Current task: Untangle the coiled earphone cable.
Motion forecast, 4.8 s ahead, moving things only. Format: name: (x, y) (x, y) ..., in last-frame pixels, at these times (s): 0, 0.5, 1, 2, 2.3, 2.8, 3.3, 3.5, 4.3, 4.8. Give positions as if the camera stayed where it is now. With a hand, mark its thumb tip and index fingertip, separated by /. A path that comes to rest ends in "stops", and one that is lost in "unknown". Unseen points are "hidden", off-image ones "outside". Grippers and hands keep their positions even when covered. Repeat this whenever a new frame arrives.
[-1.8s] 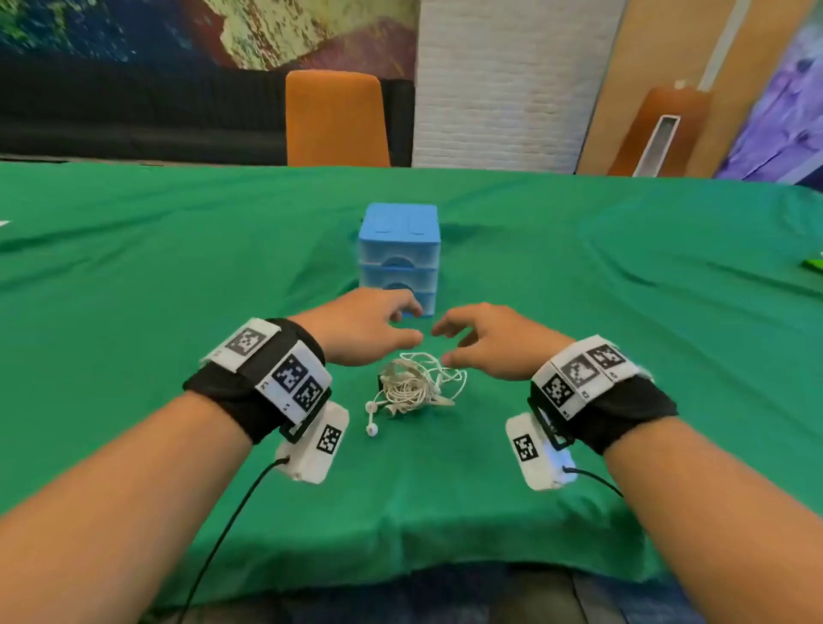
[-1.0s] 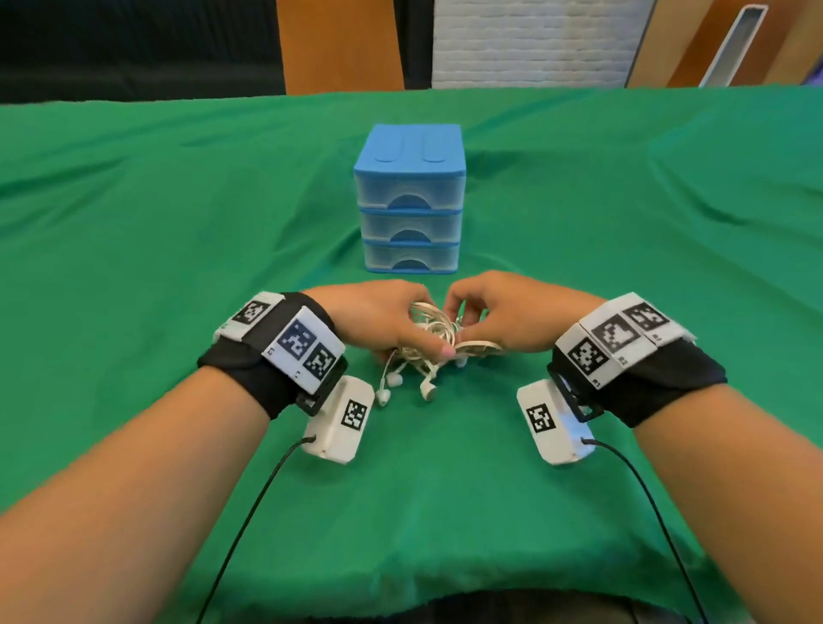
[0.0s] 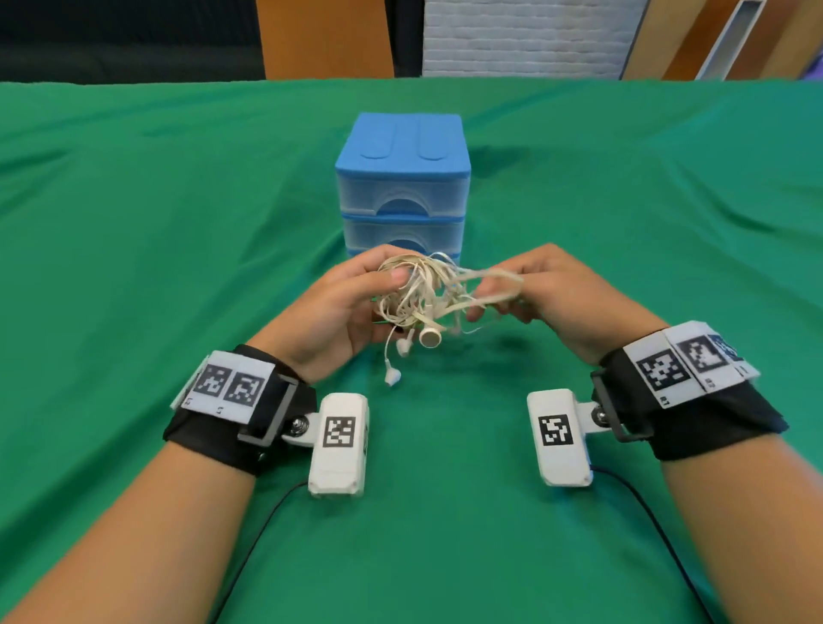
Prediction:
tangled white earphones: (424, 293) (409, 281) (422, 295) (424, 291) (424, 289) (419, 295) (428, 293) (431, 291) (435, 287) (439, 295)
left hand: (410, 277)/(429, 265) (404, 267)/(399, 265) (433, 285)/(407, 279) (432, 304)/(414, 282) (430, 305)/(419, 285) (434, 308)/(425, 278) (452, 311)/(443, 281) (439, 301)/(434, 274) (453, 315)/(437, 263) (449, 326)/(432, 252)
right hand: (475, 293)/(471, 314) (460, 300)/(474, 310) (446, 301)/(454, 291) (467, 282)/(477, 276) (471, 272)/(482, 264) (461, 302)/(479, 291) (463, 307)/(480, 299) (476, 289)/(485, 287) (496, 269)/(497, 264) (507, 260)/(501, 262)

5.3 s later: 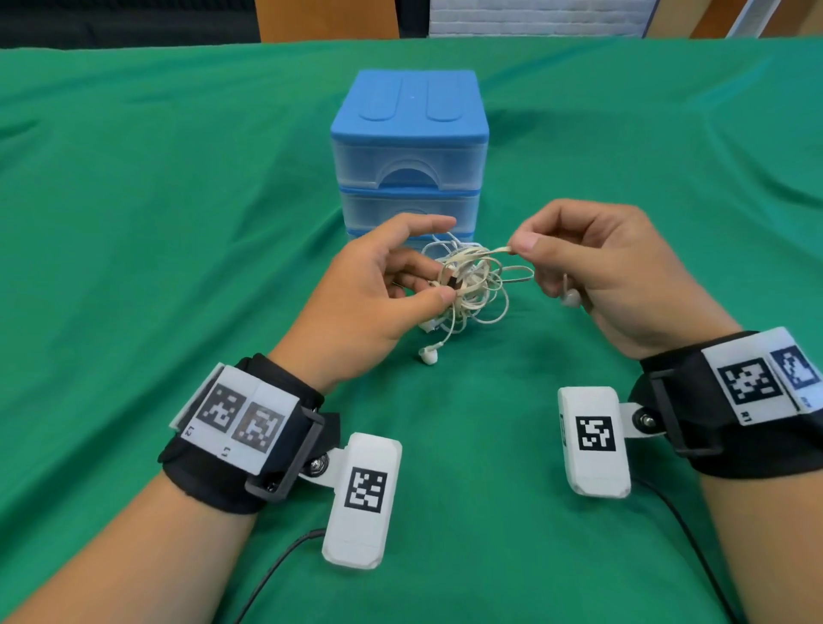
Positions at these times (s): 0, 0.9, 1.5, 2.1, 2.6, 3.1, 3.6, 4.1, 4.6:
tangled white earphones: (468, 283) (447, 309) (460, 310) (482, 297) (460, 322) (460, 324) (460, 324) (437, 317) (443, 313)
left hand: (453, 297)/(454, 226) (426, 270)/(423, 255) (450, 270)/(447, 244) (486, 333)/(473, 262) (461, 296)/(458, 281) (456, 317)/(472, 269) (483, 338)/(484, 303) (450, 285)/(446, 290) (452, 278)/(457, 286)
right hand: (517, 237)/(521, 250) (490, 231)/(495, 217) (473, 294)/(470, 284) (486, 260)/(488, 254) (586, 156)/(584, 168) (549, 194)/(556, 185) (526, 223)/(528, 226) (485, 278)/(493, 293) (472, 299)/(476, 298)

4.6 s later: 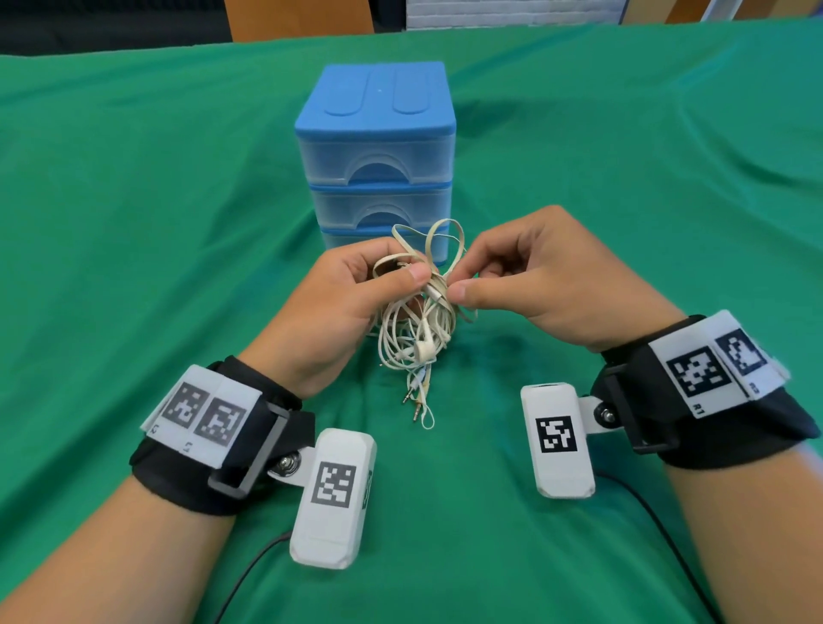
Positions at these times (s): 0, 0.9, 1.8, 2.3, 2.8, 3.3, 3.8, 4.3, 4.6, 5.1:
left hand: (425, 272)/(431, 281) (429, 267)/(434, 272) (410, 259)/(429, 241) (414, 260)/(417, 259) (412, 252)/(409, 260) (414, 254)/(403, 256) (411, 254)/(402, 253) (419, 256)/(409, 256) (415, 253)/(405, 256) (412, 261)/(413, 265)
right hand: (446, 293)/(450, 292) (432, 280)/(451, 276) (464, 249)/(482, 255) (445, 264)/(438, 227) (520, 179)/(527, 185) (503, 206)/(494, 196) (430, 313)/(449, 299) (448, 260)/(449, 272) (445, 261)/(442, 274) (441, 264)/(436, 279)

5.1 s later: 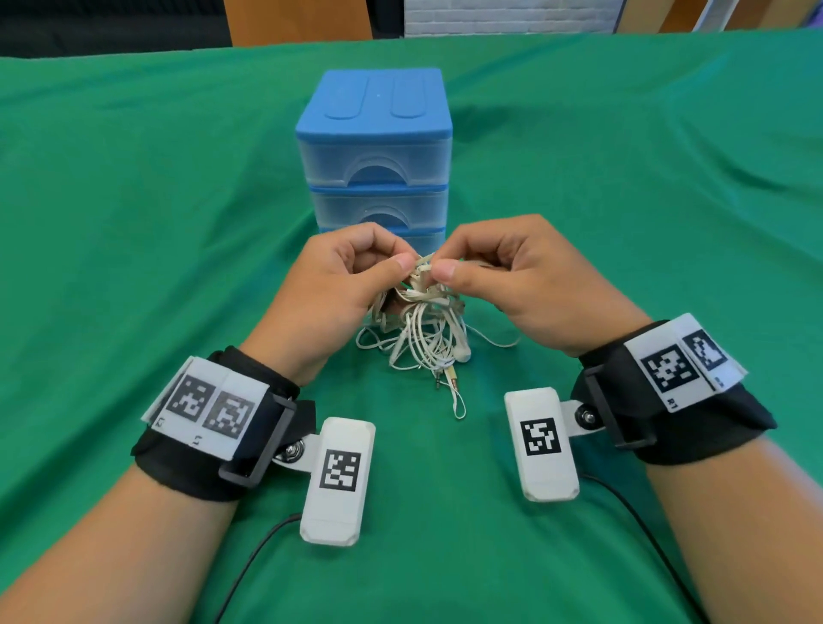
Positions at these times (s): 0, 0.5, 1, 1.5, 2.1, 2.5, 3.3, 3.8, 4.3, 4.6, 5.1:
tangled white earphones: (424, 318) (422, 310) (424, 316) (407, 318) (397, 305) (409, 303) (421, 313) (430, 328) (426, 326) (421, 318) (426, 324)
left hand: (410, 261)/(411, 265) (412, 260)/(414, 254) (417, 280)/(414, 262) (372, 275)/(401, 276) (368, 265)/(363, 265) (368, 240)/(358, 146) (347, 229)/(411, 251) (432, 272)/(425, 276) (398, 232)/(403, 243) (367, 204)/(373, 214) (407, 225)/(420, 228)
right hand: (439, 264)/(434, 278) (461, 239)/(452, 255) (460, 244)/(459, 258) (543, 247)/(542, 275) (447, 284)/(452, 311) (461, 266)/(455, 271) (478, 254)/(464, 251) (462, 266)/(472, 257) (464, 265)/(456, 246) (454, 253)/(451, 262) (462, 243)/(467, 247)

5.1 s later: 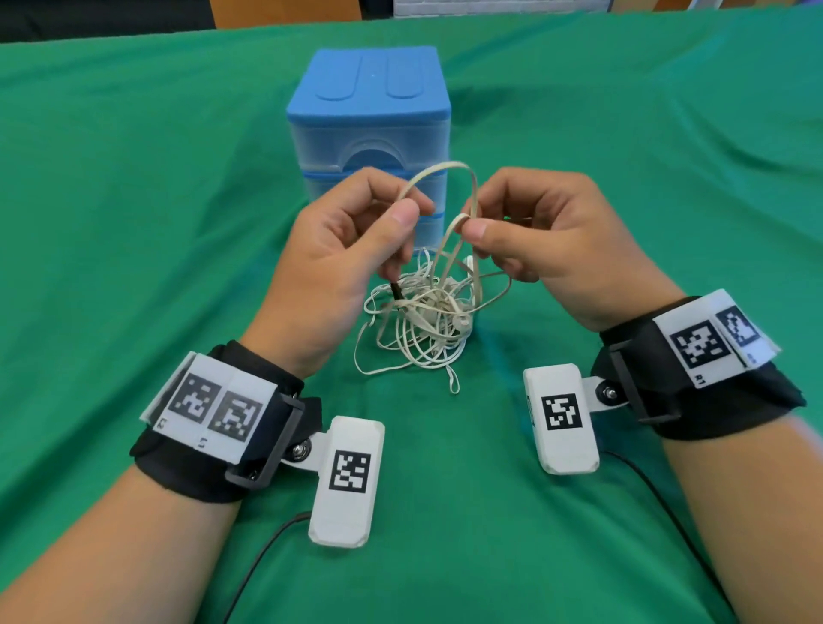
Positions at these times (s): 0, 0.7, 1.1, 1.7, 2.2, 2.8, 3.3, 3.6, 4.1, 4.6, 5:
tangled white earphones: (428, 313) (421, 318) (419, 311) (418, 313) (425, 316) (418, 314) (414, 318) (417, 321) (446, 306) (435, 303) (435, 301)
left hand: (407, 210)/(421, 213) (431, 244)/(426, 247) (410, 243)/(407, 254) (395, 223)/(428, 215) (426, 235)/(456, 227) (403, 230)/(415, 195) (418, 234)/(416, 178) (430, 240)/(431, 176) (447, 332)/(454, 268) (421, 274)/(422, 270) (415, 255)/(416, 259)
right hand: (463, 228)/(469, 232) (496, 199)/(499, 142) (554, 130)/(540, 161) (480, 218)/(479, 198) (507, 182)/(508, 165) (566, 199)/(565, 157) (457, 256)/(456, 256) (445, 285)/(441, 234) (515, 206)/(503, 234) (487, 240)/(486, 244) (477, 278)/(473, 274)

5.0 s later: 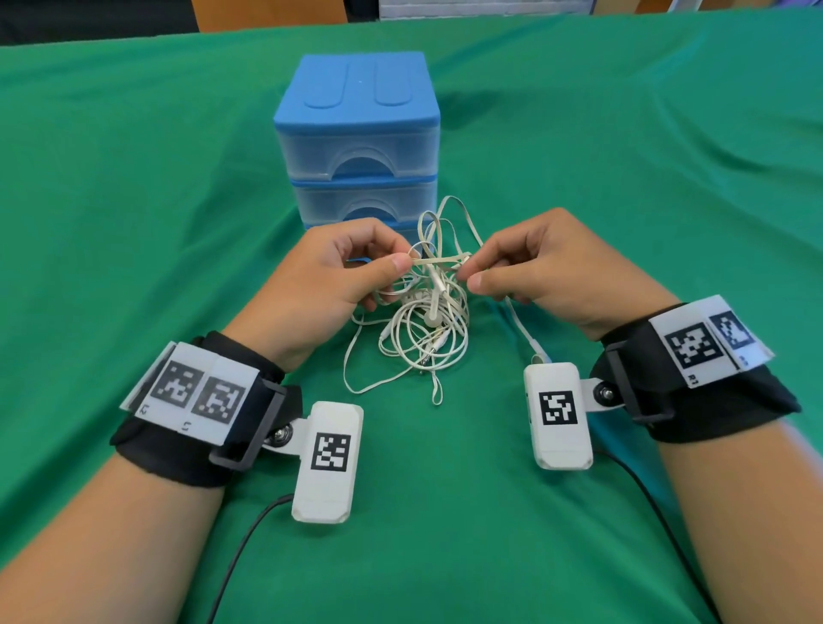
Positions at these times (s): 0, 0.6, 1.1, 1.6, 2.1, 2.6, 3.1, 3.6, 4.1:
tangled white earphones: (428, 309) (437, 283) (429, 291) (426, 294) (431, 292) (447, 286) (456, 276) (441, 268) (442, 288)
left hand: (407, 264)/(408, 267) (404, 242)/(402, 217) (436, 275)/(429, 267) (429, 251)/(423, 254) (402, 230)/(401, 237) (393, 229)/(388, 243) (403, 247)/(394, 244) (351, 213)/(355, 202) (366, 224)/(403, 276)
right hand: (469, 285)/(466, 280) (480, 244)/(481, 251) (460, 244)/(464, 231) (450, 265)/(463, 271) (475, 262)/(493, 274) (492, 228)/(519, 250) (531, 195)/(529, 227) (512, 244)/(509, 256) (485, 231)/(496, 261)

